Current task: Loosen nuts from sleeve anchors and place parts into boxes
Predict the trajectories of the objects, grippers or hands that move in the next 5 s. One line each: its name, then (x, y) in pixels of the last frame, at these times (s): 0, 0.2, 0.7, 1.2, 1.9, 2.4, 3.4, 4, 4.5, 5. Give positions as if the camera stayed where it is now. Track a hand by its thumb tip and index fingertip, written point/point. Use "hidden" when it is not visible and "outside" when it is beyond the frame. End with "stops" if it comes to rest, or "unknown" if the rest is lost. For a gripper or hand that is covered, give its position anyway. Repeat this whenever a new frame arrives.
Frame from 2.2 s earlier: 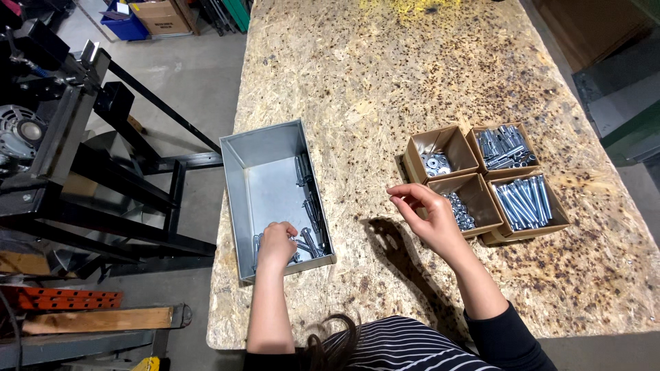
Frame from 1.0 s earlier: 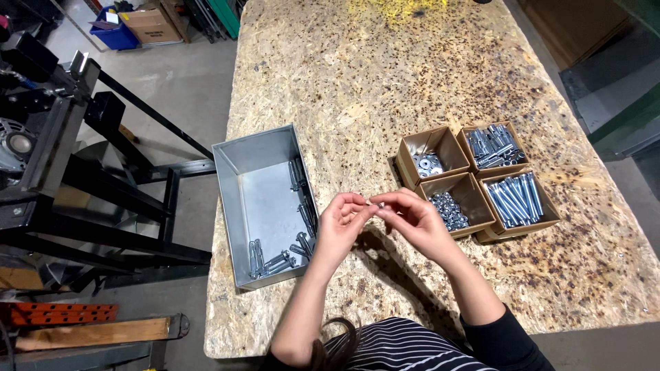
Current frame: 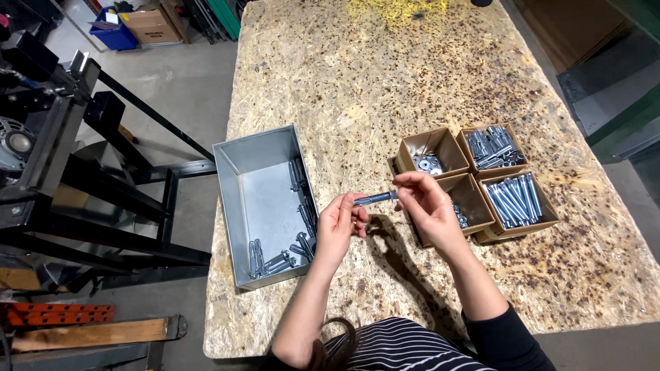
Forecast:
sleeve anchor bolt: (371, 199) (372, 196) (367, 185) (367, 188) (370, 191) (371, 194) (372, 196) (362, 195) stops
metal anchor sleeve: (378, 197) (379, 194) (374, 183) (374, 186) (376, 189) (376, 192) (378, 194) (367, 193) (366, 198) (429, 170)
small hex nut: (397, 194) (395, 189) (390, 179) (391, 182) hidden hidden hidden hidden hidden hidden
flat metal washer: (393, 195) (391, 191) (386, 180) (387, 183) (387, 186) (388, 187) (392, 191) (437, 155) hidden hidden
left hand: (350, 195)/(366, 197) (352, 190)/(368, 193) (344, 181)/(362, 185) (345, 183)/(363, 189) (348, 185)/(366, 191) (354, 186)/(371, 197) (353, 189)/(367, 199) (340, 187)/(356, 197) stops
right hand: (401, 196)/(397, 181) (398, 190)/(394, 189) (394, 179)/(390, 175) (394, 181)/(391, 175) (389, 184)/(389, 183) (402, 195)/(387, 193) (395, 210)/(390, 179) (434, 159)/(433, 147) (376, 192)/(372, 172) (447, 182)/(431, 166)

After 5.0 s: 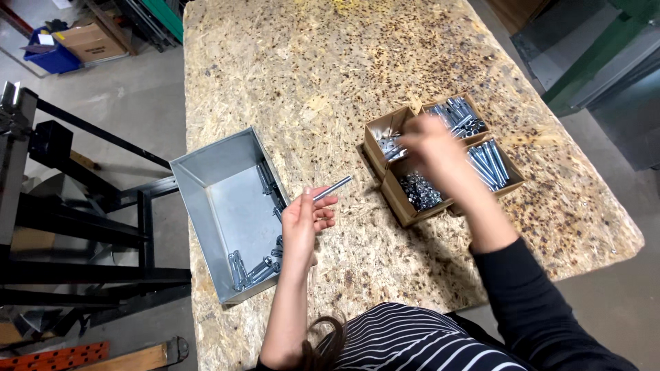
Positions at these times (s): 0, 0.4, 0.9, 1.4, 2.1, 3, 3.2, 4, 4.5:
sleeve anchor bolt: (331, 189) (341, 191) (339, 192) (385, 171) (492, 166) hidden hidden hidden hidden
metal anchor sleeve: (396, 153) (457, 116) hidden hidden hidden hidden hidden hidden hidden
sleeve anchor bolt: (240, 267) (240, 267) (240, 267) (240, 267) (240, 267) hidden hidden (338, 206) (351, 188)
left hand: (307, 190)/(327, 190) (316, 189)/(338, 191) (315, 190)/(336, 191) (317, 191)/(333, 189) (283, 196)/(285, 191) (259, 257)/(241, 252) (257, 261)/(241, 257) (348, 202)/(349, 193) (352, 203)/(341, 181)
right hand: (415, 162)/(398, 149) (448, 121)/(455, 118) (419, 130)/(421, 119) (393, 186)/(392, 173) (485, 163)/(482, 157) (355, 187)/(348, 183) (355, 190)/(349, 187) (351, 195)/(345, 189) (368, 178)/(365, 170)

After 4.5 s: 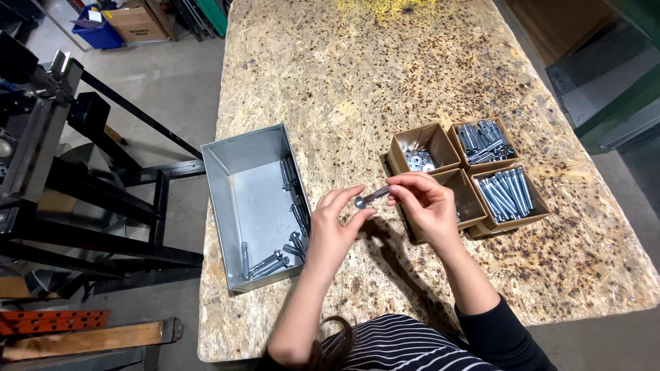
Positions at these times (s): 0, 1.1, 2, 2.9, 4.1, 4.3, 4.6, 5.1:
sleeve anchor bolt: (373, 196) (365, 192) (365, 196) (365, 204) (348, 203) (346, 202) (352, 203) (358, 206)
metal anchor sleeve: (377, 194) (372, 191) (369, 195) (370, 202) (350, 202) (348, 200) (355, 202) (363, 204)
flat metal washer: hidden (389, 190) (379, 191) (383, 199) (359, 196) (357, 194) (366, 198) (378, 202)
left hand: (372, 210)/(363, 187) (356, 197)/(353, 182) (341, 197)/(359, 208) (342, 188)/(356, 215) (334, 182)/(323, 229) (329, 181)/(321, 228) (334, 180)/(327, 229) (335, 191)/(338, 233)
right hand: (392, 188)/(389, 180) (395, 190)/(393, 185) (386, 198)/(383, 176) (384, 210)/(382, 202) (429, 184)/(410, 180) (445, 195)/(437, 196) (412, 191)/(413, 174) (377, 212)/(369, 193)

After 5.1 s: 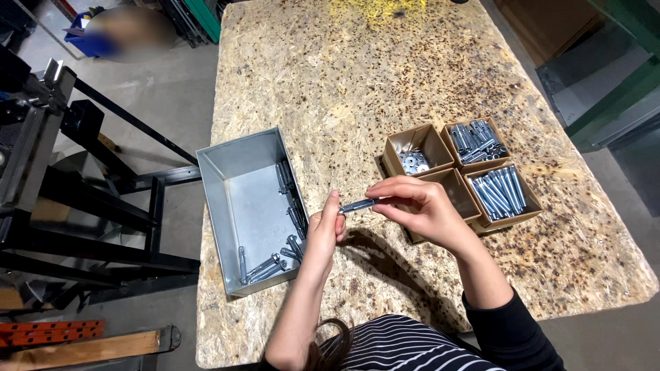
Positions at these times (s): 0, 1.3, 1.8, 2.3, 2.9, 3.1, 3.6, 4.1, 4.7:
sleeve anchor bolt: (356, 206) (352, 210) (352, 200) (351, 201) (384, 202) (447, 183) (502, 204) hidden hidden
metal anchor sleeve: (361, 204) (359, 208) (494, 140) hidden hidden hidden hidden hidden hidden
left hand: (333, 192)/(336, 234) (341, 193)/(347, 234) (327, 193)/(331, 232) (325, 194)/(332, 236) (350, 199)/(365, 233) (340, 200)/(350, 226) (344, 199)/(350, 224) (337, 198)/(345, 222) (289, 197)/(296, 211)
right hand: (375, 211)/(367, 193) (372, 210)/(361, 207) (482, 138)/(488, 134) (469, 137)/(470, 135) (397, 213)/(392, 204) (452, 193)/(454, 188) (495, 205)/(500, 202) (461, 195)/(485, 179) (389, 225)/(383, 220)

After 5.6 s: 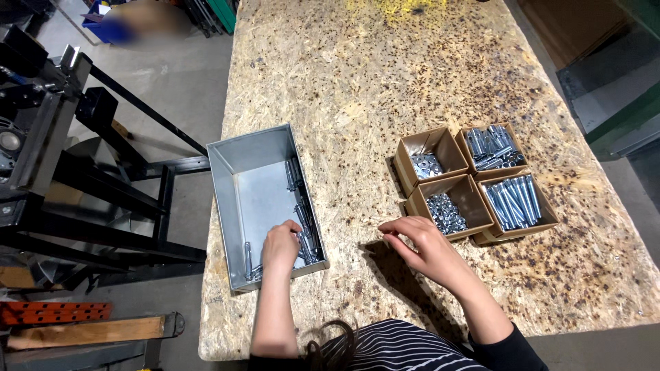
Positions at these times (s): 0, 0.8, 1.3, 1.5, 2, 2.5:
sleeve anchor with nut and washer: hidden (302, 235) (283, 183) (329, 167) (354, 165) (364, 184)
left hand: (294, 240)/(301, 236) (308, 237)/(295, 235) (294, 190)/(281, 175) (320, 166)/(308, 156) (351, 170)/(353, 165) (367, 193)/(358, 176)
right hand: (386, 239)/(380, 233) (385, 241)/(378, 236) (390, 224)/(381, 211) (376, 196)/(376, 173) (376, 177)/(375, 164) (388, 169)/(386, 171)

